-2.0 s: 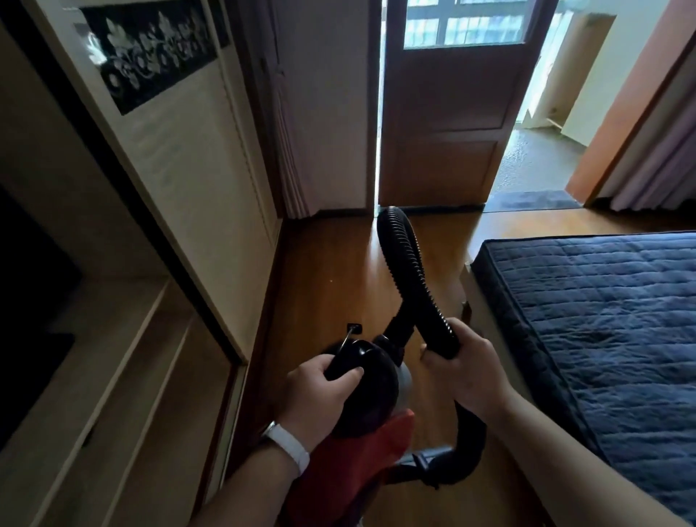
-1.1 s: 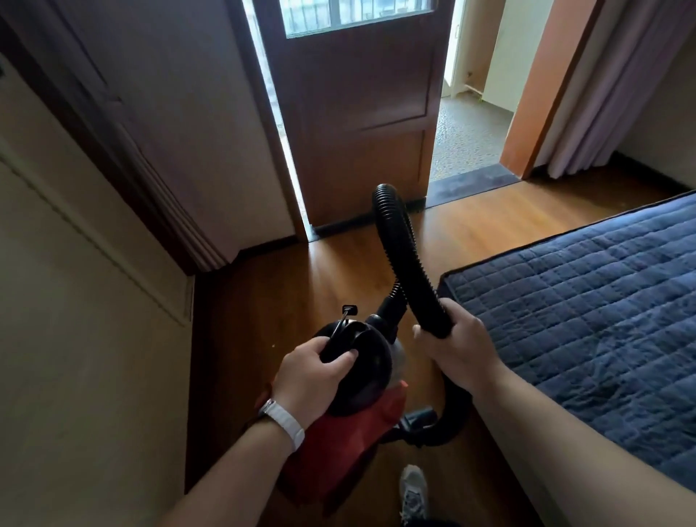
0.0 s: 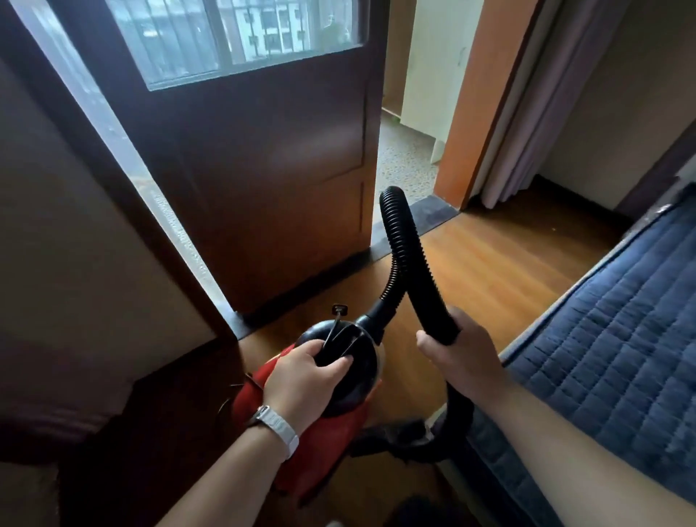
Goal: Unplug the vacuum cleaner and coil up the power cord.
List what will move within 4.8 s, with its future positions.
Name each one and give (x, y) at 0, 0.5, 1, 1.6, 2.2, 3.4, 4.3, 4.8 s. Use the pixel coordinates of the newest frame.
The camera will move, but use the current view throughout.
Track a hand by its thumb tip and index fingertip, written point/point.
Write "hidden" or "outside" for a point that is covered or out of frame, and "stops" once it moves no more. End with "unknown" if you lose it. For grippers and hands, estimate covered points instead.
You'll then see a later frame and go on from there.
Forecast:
red canister vacuum cleaner: (321, 413) (362, 262) (410, 174) (454, 126) (536, 109) (588, 108) (577, 183) (570, 202)
black ribbed vacuum hose: (422, 285) (432, 136) (488, 66) (529, 36) (631, 33) (682, 39) (636, 128) (618, 158)
black power cord with plug: (239, 393) (362, 217) (419, 146) (429, 108) (508, 95) (573, 95) (559, 173) (553, 189)
left hand: (350, 351)/(341, 357) (375, 224)/(367, 231) (424, 152)/(417, 155) (477, 113)/(471, 118) (556, 97)/(545, 107) (607, 104)/(600, 108) (587, 176)/(583, 178) (578, 194)/(574, 196)
right hand: (420, 337)/(439, 340) (420, 215)/(433, 212) (476, 144)/(486, 141) (525, 103)/(530, 102) (608, 100)/(612, 101) (662, 90)/(667, 90) (623, 155)/(627, 156) (605, 181)/(610, 180)

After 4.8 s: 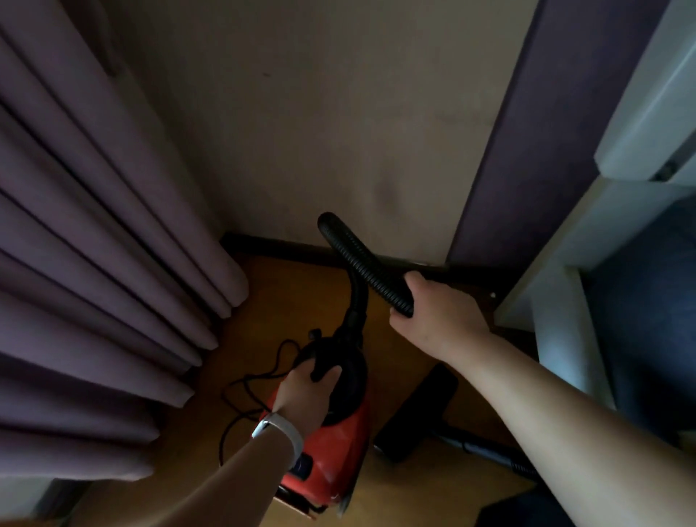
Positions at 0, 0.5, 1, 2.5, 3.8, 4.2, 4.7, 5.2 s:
red canister vacuum cleaner: (328, 426) (326, 420) (314, 424) (272, 396) (254, 408) (271, 407) (289, 344) (270, 390)
black ribbed vacuum hose: (375, 272) (309, 283) (321, 300) stops
black power cord with plug: (248, 391) (242, 380) (220, 365) (193, 397) (177, 418) (157, 475) (205, 412) (185, 487)
left hand: (336, 367)/(333, 368) (331, 366)/(331, 373) (269, 384)/(275, 385) (179, 402)/(194, 402) (199, 418)/(189, 413) (187, 397)/(185, 416) (213, 428)/(206, 445) (212, 427)/(217, 423)
right hand: (388, 307)/(402, 294) (353, 339)/(342, 326) (334, 388)/(320, 377) (308, 361)/(319, 355) (283, 370)/(306, 364) (309, 361)/(323, 359) (321, 309)/(336, 315) (301, 350)/(316, 351)

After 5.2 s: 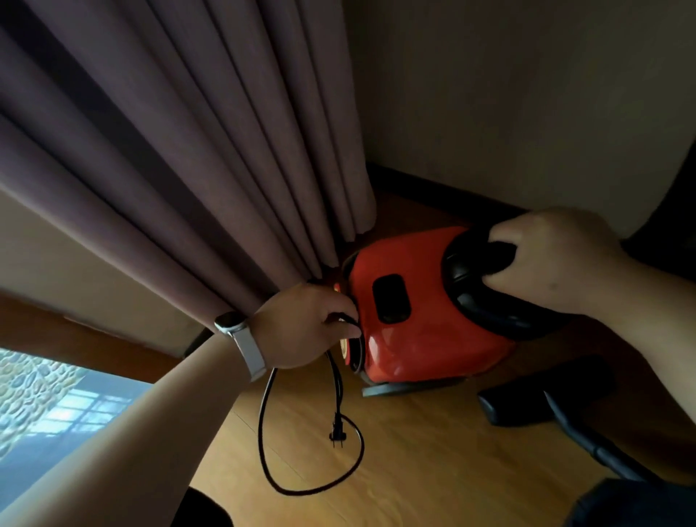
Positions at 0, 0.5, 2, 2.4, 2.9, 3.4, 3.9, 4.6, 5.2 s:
red canister vacuum cleaner: (433, 304) (431, 310) (432, 315) (450, 298) (469, 265) (444, 296) (444, 320) (474, 278) (454, 293)
black power cord with plug: (332, 369) (280, 365) (316, 351) (312, 361) (358, 326) (346, 314) (314, 339) (369, 315) (365, 316)
left hand: (360, 324)/(363, 322) (320, 285)/(321, 290) (344, 308)/(329, 294) (334, 279)/(332, 310) (356, 327)/(347, 329) (374, 324)/(368, 313) (335, 301)/(335, 299) (360, 324)/(350, 334) (373, 324)/(365, 312)
right hand: (483, 269)/(504, 274) (494, 266)/(528, 275) (489, 287)/(526, 285) (516, 263)/(539, 267) (533, 226)/(560, 238) (503, 260)/(532, 269) (504, 280)/(530, 280) (525, 235)/(544, 240) (502, 255)/(521, 263)

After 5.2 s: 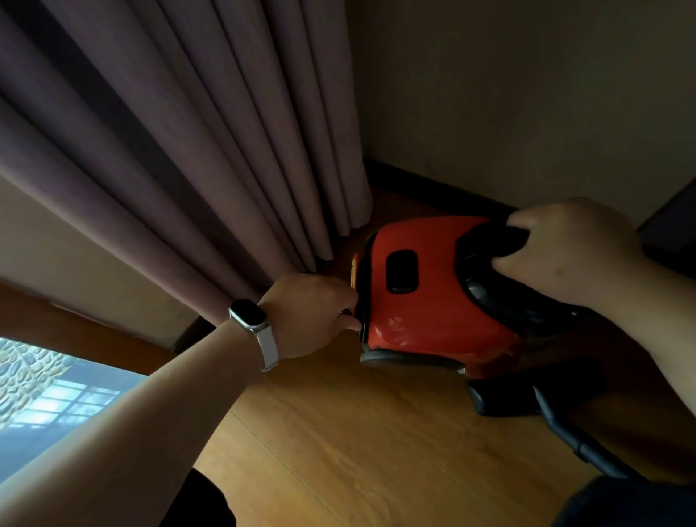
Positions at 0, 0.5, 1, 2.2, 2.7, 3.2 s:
red canister vacuum cleaner: (448, 288) (440, 308) (449, 293) (411, 291) (414, 296) (417, 306)
black power cord with plug: (359, 310) (322, 294) (313, 336) hidden (373, 342) (379, 359)
left hand: (366, 317)/(359, 306) (327, 288)/(332, 286) (333, 289)/(336, 313) unknown
right hand: (497, 251)/(516, 259) (501, 274)/(522, 276) (508, 256)/(522, 256) (430, 262)/(439, 261) (436, 268)/(448, 271) (445, 283)/(458, 285)

